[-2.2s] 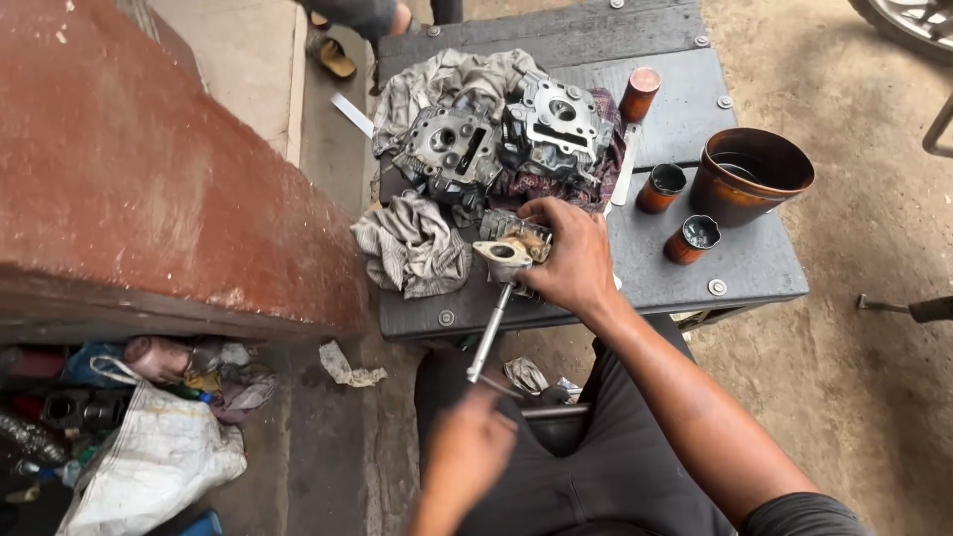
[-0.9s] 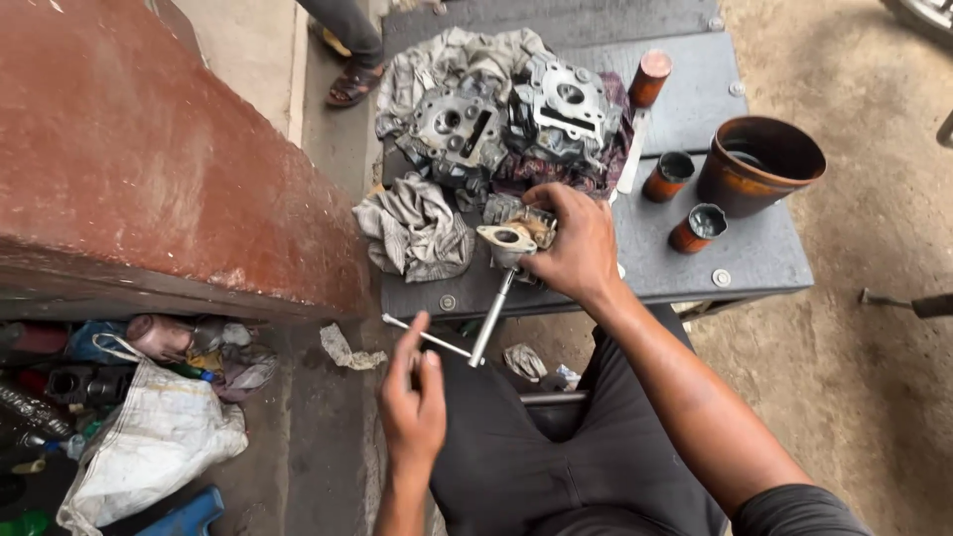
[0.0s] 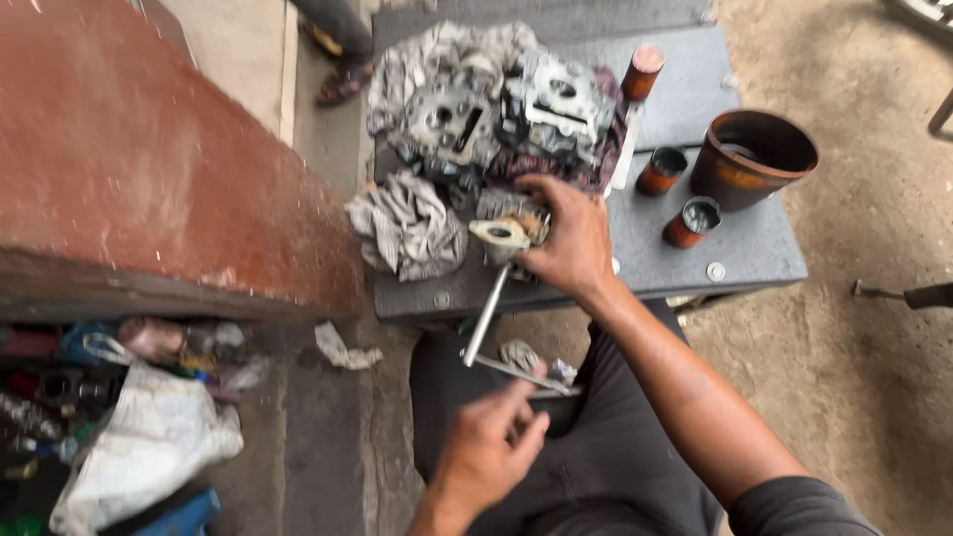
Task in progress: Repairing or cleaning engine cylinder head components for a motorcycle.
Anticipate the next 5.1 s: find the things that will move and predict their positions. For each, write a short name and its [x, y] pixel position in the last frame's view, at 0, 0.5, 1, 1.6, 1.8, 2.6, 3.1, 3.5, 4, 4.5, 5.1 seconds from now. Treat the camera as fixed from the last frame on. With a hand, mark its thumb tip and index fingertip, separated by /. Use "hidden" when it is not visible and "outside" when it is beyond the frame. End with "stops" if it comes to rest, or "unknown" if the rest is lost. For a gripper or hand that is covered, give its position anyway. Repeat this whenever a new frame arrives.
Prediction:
left hand: [526, 405]/[523, 384] [474, 368]/[456, 327] [526, 415]/[523, 370] [481, 389]/[477, 356] [487, 388]/[482, 340] [459, 361]/[442, 338] [517, 404]/[517, 374] [533, 432]/[534, 371] [457, 370]/[447, 333] [518, 410]/[524, 372] [466, 375]/[455, 330]

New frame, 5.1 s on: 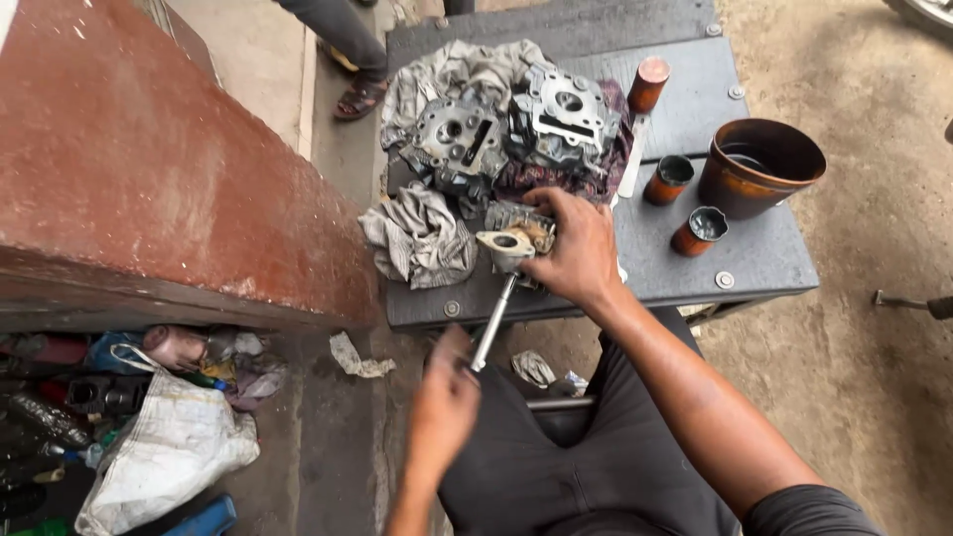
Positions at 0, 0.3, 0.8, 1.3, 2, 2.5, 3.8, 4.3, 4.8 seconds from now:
left hand: [473, 376]/[462, 333] [469, 376]/[462, 347] [515, 411]/[509, 366] [483, 383]/[477, 354] [474, 377]/[458, 343] [496, 397]/[492, 363] [493, 384]/[495, 372] [497, 389]/[491, 352] [522, 407]/[519, 354]

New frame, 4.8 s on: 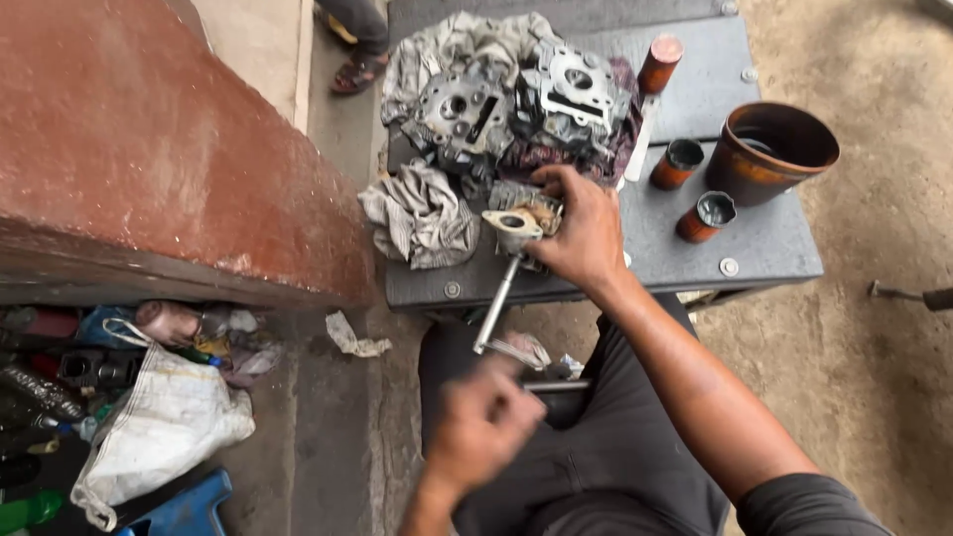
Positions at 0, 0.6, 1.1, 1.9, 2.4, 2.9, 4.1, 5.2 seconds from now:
left hand: [523, 401]/[520, 347] [521, 402]/[518, 351] [498, 381]/[476, 331] [470, 370]/[444, 321] [530, 414]/[526, 360] [489, 381]/[476, 325] [499, 380]/[487, 339] [491, 386]/[494, 370]

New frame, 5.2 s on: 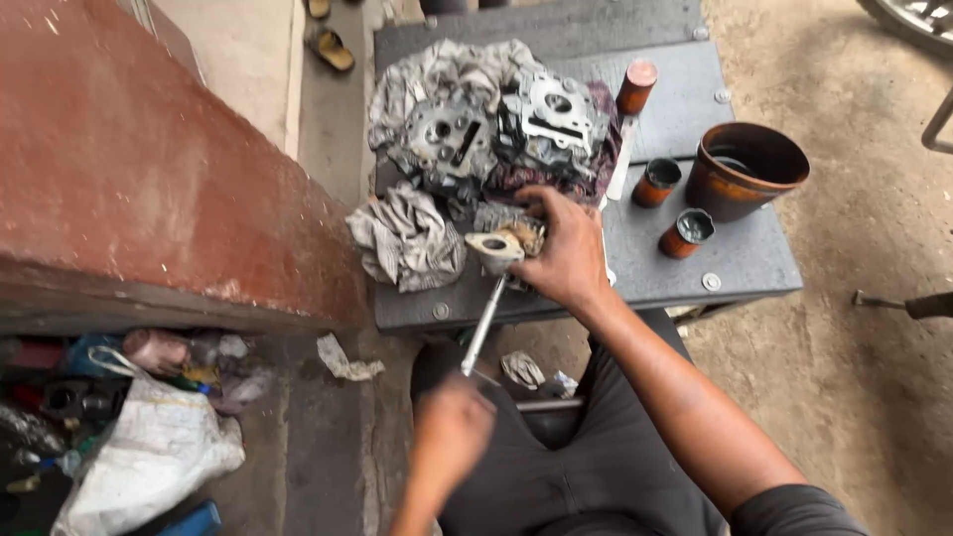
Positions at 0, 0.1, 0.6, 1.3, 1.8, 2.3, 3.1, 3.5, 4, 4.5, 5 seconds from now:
left hand: [483, 396]/[486, 380] [525, 418]/[518, 405] [467, 378]/[449, 342] [478, 389]/[460, 340] [481, 402]/[471, 363] [507, 408]/[497, 358] [465, 382]/[448, 343] [475, 391]/[466, 351] [527, 426]/[521, 385] [465, 383]/[448, 337] [509, 413]/[500, 364]

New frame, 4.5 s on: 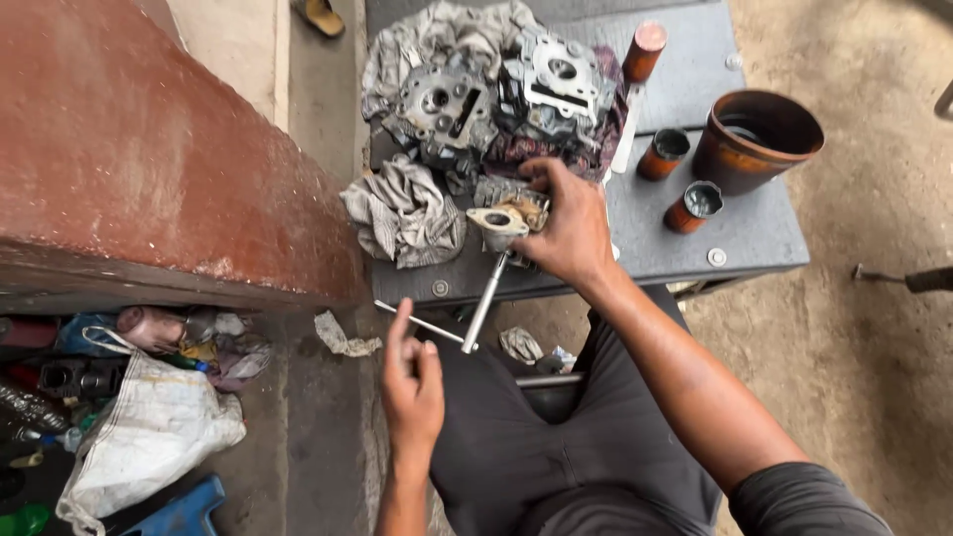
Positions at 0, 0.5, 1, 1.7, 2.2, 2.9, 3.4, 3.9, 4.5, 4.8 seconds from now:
left hand: [466, 359]/[448, 313] [511, 388]/[502, 338] [483, 371]/[466, 318] [514, 389]/[515, 360] [479, 370]/[472, 329] [453, 361]/[444, 323] [521, 405]/[519, 348] [497, 375]/[492, 356] [528, 408]/[529, 359] [496, 391]/[497, 349]
right hand: [504, 235]/[528, 168] [504, 237]/[523, 177] [500, 238]/[524, 179] [503, 228]/[530, 139] [502, 234]/[518, 162] [498, 235]/[516, 169] stops

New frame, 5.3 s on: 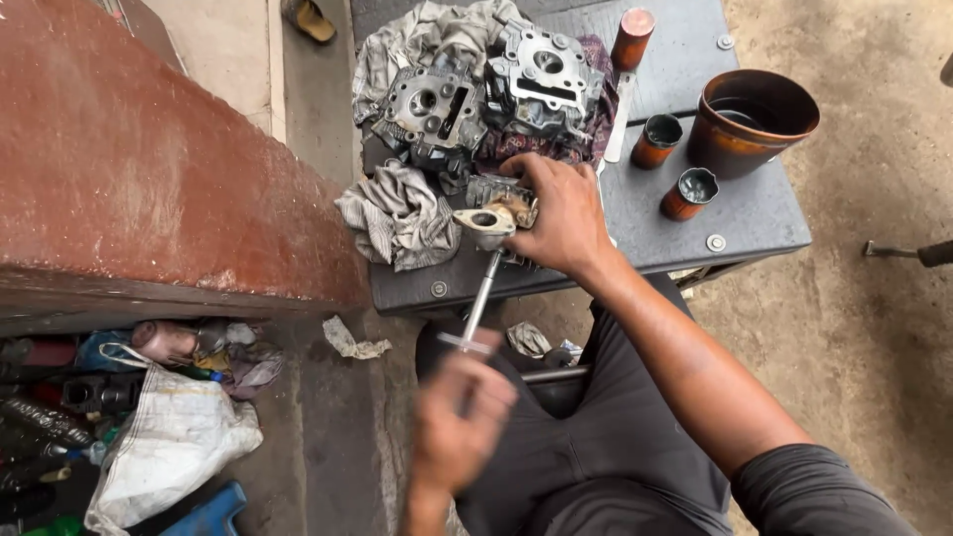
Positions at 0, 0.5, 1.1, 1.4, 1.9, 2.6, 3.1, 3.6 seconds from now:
left hand: [496, 384]/[484, 330] [458, 359]/[440, 326] [473, 376]/[458, 327] [540, 414]/[534, 390] [465, 360]/[434, 316] [478, 378]/[455, 321] [466, 368]/[453, 319] [515, 397]/[511, 363]

